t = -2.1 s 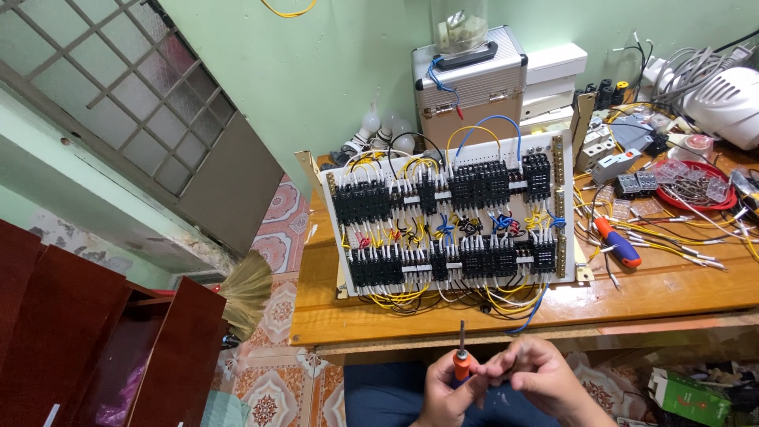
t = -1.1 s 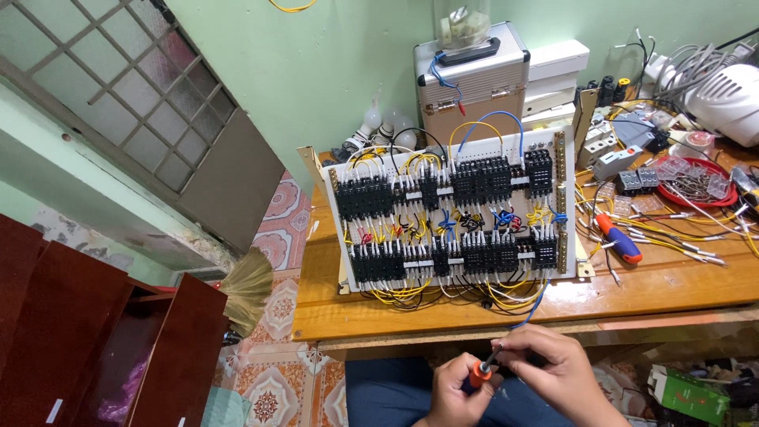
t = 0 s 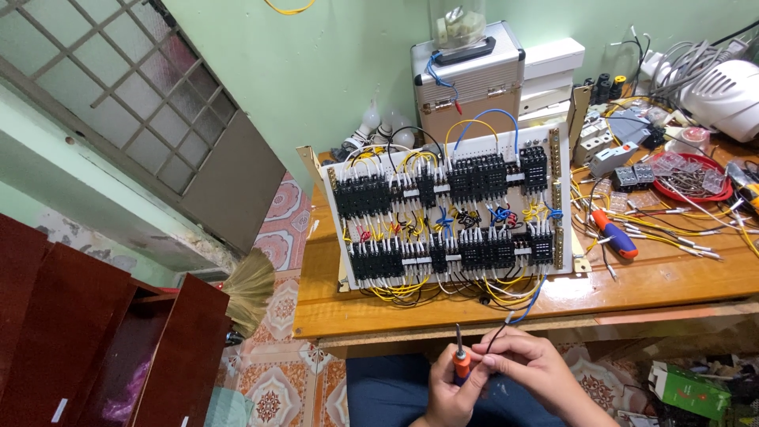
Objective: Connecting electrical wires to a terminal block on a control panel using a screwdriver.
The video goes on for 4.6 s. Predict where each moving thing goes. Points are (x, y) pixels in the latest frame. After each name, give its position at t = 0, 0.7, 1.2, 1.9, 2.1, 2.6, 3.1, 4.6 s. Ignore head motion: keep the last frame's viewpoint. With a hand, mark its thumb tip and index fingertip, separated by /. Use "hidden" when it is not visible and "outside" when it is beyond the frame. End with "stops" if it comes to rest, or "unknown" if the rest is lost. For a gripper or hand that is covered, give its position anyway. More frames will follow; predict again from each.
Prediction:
orange and blue screwdriver: (461, 362) (447, 361) (437, 357) (435, 349) (447, 327) (395, 212) (429, 176) (469, 184)
short black wire with white ends: (493, 338) (493, 331) (484, 313) (450, 125) (451, 124) stops
left hand: (487, 364)/(480, 365) (471, 358)/(465, 359) (462, 355)/(457, 350) (454, 357)/(440, 334) (452, 345)/(443, 323) (394, 227)/(363, 214) (426, 183)/(406, 160) (477, 216)/(502, 175)
right hand: (486, 363)/(479, 358) (480, 357)/(479, 355) (476, 334)/(475, 335) (454, 156)/(454, 159) (453, 160)/(452, 161) (452, 158)/(452, 149) stops

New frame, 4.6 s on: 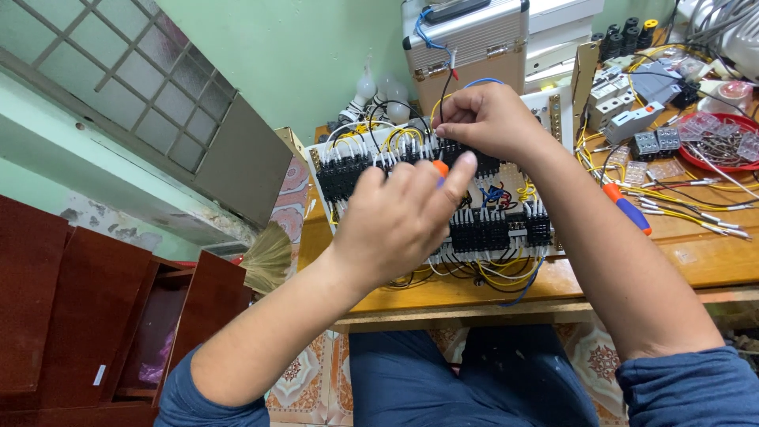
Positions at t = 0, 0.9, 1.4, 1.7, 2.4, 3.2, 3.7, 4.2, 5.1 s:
orange and blue screwdriver: (440, 170) (427, 169) (427, 173) (424, 172) (427, 176) (430, 180) (431, 186) (434, 185) (442, 182)
left hand: (450, 206)/(476, 160) (462, 200)/(458, 133) (464, 207)/(458, 148) (456, 199)/(453, 142) (448, 200)/(445, 150) (450, 209)/(429, 164) (446, 201)/(435, 156) (434, 183)/(445, 130) (440, 201)/(486, 187)

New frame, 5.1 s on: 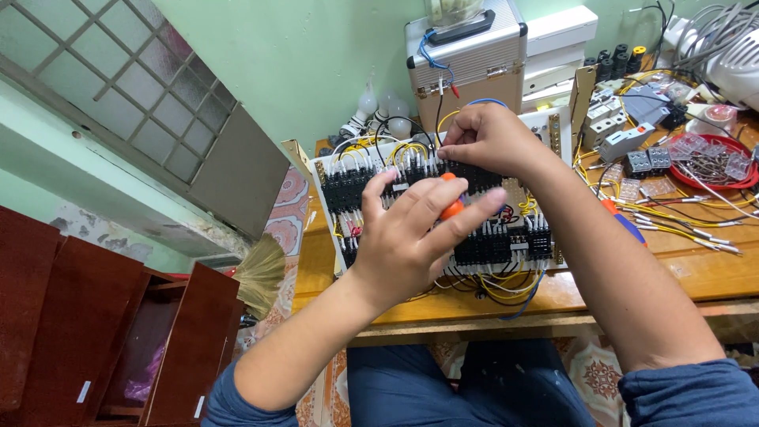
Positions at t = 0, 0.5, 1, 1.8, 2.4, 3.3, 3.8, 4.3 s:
orange and blue screwdriver: (451, 196) (443, 186) (444, 177) (439, 189) (439, 190) (438, 202) (438, 208) (437, 201)
left hand: (448, 214)/(495, 200) (448, 224)/(475, 217) (443, 214)/(471, 205) (455, 222)/(460, 209) (445, 219)/(466, 210) (464, 220)/(485, 193) (454, 209)/(479, 194) (435, 204)/(470, 200)
right hand: (438, 156)/(448, 151) (443, 157)/(445, 150) (443, 156)/(445, 150) (442, 156)/(445, 151) (443, 156)/(444, 150) (441, 155)/(445, 148) (436, 145)/(438, 136) (453, 109)/(464, 104)

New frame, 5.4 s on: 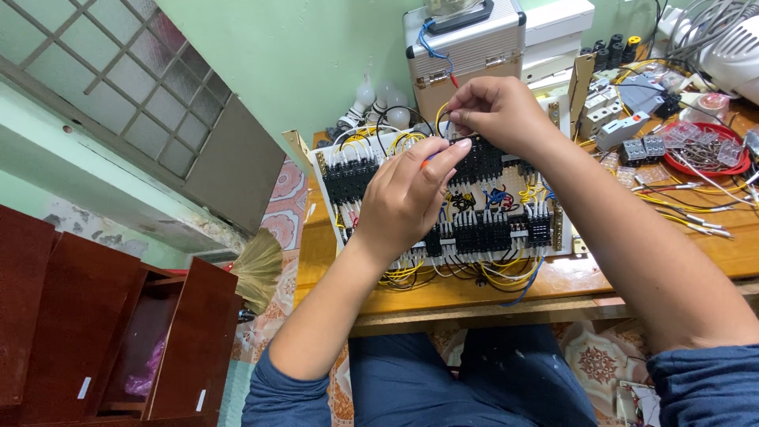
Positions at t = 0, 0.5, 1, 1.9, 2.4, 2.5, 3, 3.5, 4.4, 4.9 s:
orange and blue screwdriver: (429, 159) (443, 156) (456, 153) (456, 147) (450, 149) (448, 150) hidden hidden (401, 237) (385, 291)
left hand: (445, 169)/(461, 146) (455, 164)/(474, 150) (468, 174)/(477, 135) (460, 153)/(457, 103) (449, 162)/(454, 99) (448, 162)/(450, 104) (472, 162)/(478, 116) (471, 164)/(466, 123) (388, 253)/(377, 243) (361, 300)/(356, 290)
right hand: (451, 116)/(447, 112) (451, 128)/(447, 112) stops

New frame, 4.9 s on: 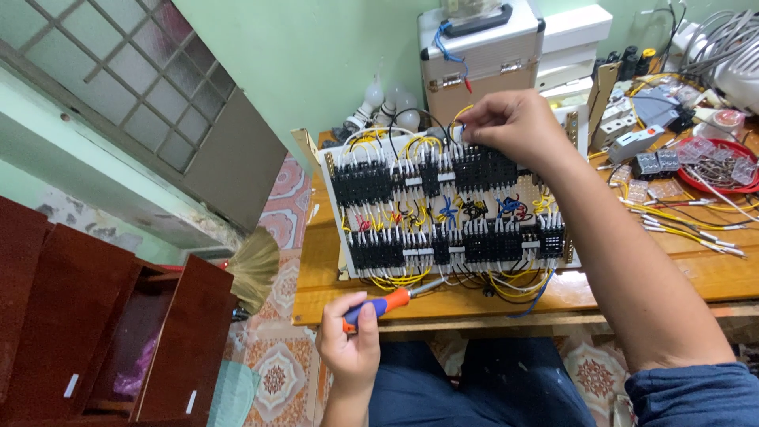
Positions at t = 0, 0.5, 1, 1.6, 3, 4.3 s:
orange and blue screwdriver: (391, 300) (394, 310) (413, 199) (447, 165) hidden (471, 173)
left hand: (366, 309)/(361, 297) (370, 318)/(354, 297) (399, 232)/(385, 211) (442, 185)/(438, 158) (465, 193)/(496, 154) (479, 193)/(503, 167)

